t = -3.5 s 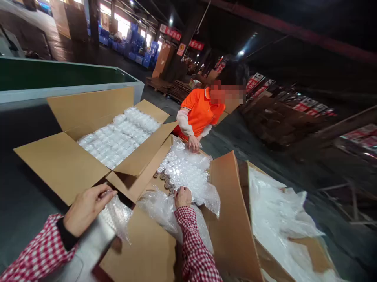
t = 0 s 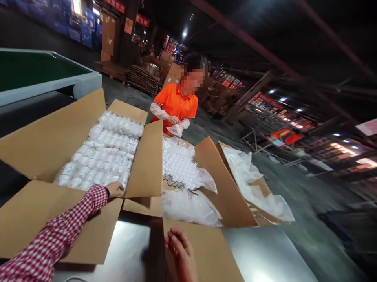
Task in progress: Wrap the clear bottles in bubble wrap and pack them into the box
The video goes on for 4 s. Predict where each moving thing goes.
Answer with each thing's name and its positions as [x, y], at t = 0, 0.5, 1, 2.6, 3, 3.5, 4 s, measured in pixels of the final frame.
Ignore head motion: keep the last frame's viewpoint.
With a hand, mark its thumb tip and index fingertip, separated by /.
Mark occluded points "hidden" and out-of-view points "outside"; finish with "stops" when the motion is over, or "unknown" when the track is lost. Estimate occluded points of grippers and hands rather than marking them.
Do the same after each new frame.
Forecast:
bubble wrap pouch: hidden hidden [186, 215] [200, 269] [179, 235] [184, 237] outside
small clear bottle: hidden hidden hidden hidden [190, 188] [208, 242] hidden
left hand: [126, 182]/[125, 180] [127, 186]/[127, 181] [161, 220]/[159, 212] [198, 251]/[190, 252] [183, 225]/[176, 229] [182, 223]/[176, 226] [193, 247]/[187, 246]
right hand: [173, 235]/[173, 231] [181, 216]/[179, 208] [198, 214]/[194, 213] [202, 187]/[200, 186] [190, 185]/[191, 185] [217, 240]/[212, 230] [201, 274]/[193, 272]

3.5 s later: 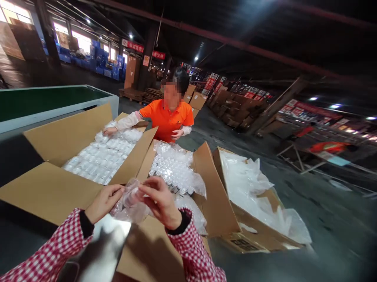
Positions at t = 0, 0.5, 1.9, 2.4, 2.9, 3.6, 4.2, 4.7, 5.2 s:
bubble wrap pouch: [130, 204] [119, 238] [91, 198] [102, 174] [101, 172] hidden hidden hidden hidden
small clear bottle: [134, 196] hidden [90, 200] [102, 174] [101, 172] hidden hidden hidden hidden
bubble wrap pouch: hidden hidden hidden hidden [153, 196] [152, 233] [124, 246] [140, 217] [136, 204]
left hand: [128, 189]/[128, 196] [127, 203]/[129, 210] [72, 219]/[92, 196] [106, 169]/[106, 167] [102, 169]/[102, 166] [136, 213]/[143, 207] [136, 228]/[136, 207] [138, 226]/[131, 233] [135, 206]/[132, 209]
right hand: [145, 198]/[139, 187] [133, 232]/[126, 228] [97, 189]/[97, 197] [150, 191]/[151, 192] [153, 195]/[151, 195] unknown

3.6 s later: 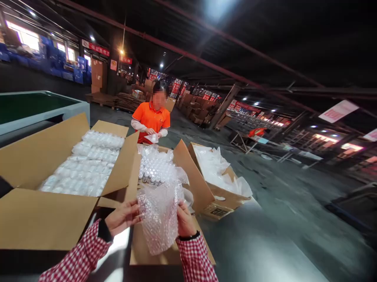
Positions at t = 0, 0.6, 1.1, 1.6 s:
bubble wrap pouch: [159, 217] [140, 233] [145, 210] [138, 202]
left hand: [143, 206]/[146, 201] [147, 216]/[141, 202] [145, 217]/[140, 225] [138, 203]/[135, 207]

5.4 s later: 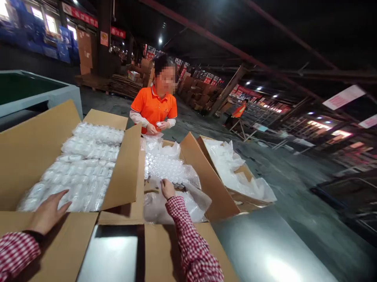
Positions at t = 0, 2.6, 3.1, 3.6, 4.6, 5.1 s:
bubble wrap pouch: hidden [131, 264] [119, 246] [125, 273] outside outside
small clear bottle: hidden hidden [157, 182] [124, 257] outside outside
left hand: [74, 199]/[73, 193] [118, 253]/[114, 257] [110, 231]/[102, 251] [123, 242]/[120, 262] outside outside/[59, 265]
right hand: [160, 180]/[160, 183] [161, 180]/[162, 177] [164, 183]/[165, 176] [120, 263]/[112, 268] outside [75, 267]/[77, 261]

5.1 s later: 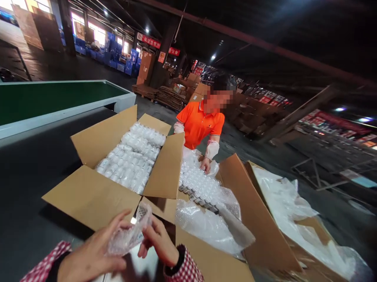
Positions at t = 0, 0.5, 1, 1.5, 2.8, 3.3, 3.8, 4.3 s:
bubble wrap pouch: [130, 231] [116, 167] hidden hidden hidden hidden hidden hidden
small clear bottle: [126, 237] [116, 167] hidden hidden hidden hidden hidden hidden
bubble wrap pouch: hidden hidden [193, 215] [203, 219] [211, 277] [182, 274] [181, 249] [169, 251]
left hand: [124, 265]/[133, 216] [123, 166]/[121, 165] unknown
right hand: [142, 223]/[137, 221] [167, 208]/[160, 208] [199, 216]/[198, 212] [223, 215]/[221, 217] outside/[222, 262] [191, 273]/[187, 257] [203, 197]/[200, 191] unknown

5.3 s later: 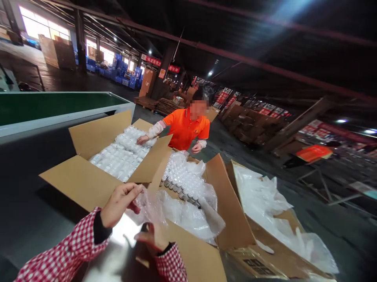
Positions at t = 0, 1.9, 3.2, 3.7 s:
bubble wrap pouch: hidden [167, 204] [139, 230] [128, 214]
left hand: [143, 189]/[145, 196] [116, 154]/[114, 153] [153, 211]/[147, 215] [138, 183]/[132, 191]
right hand: [140, 235]/[145, 200] [166, 193]/[166, 189] [161, 200]/[159, 204] [165, 175]/[167, 174]

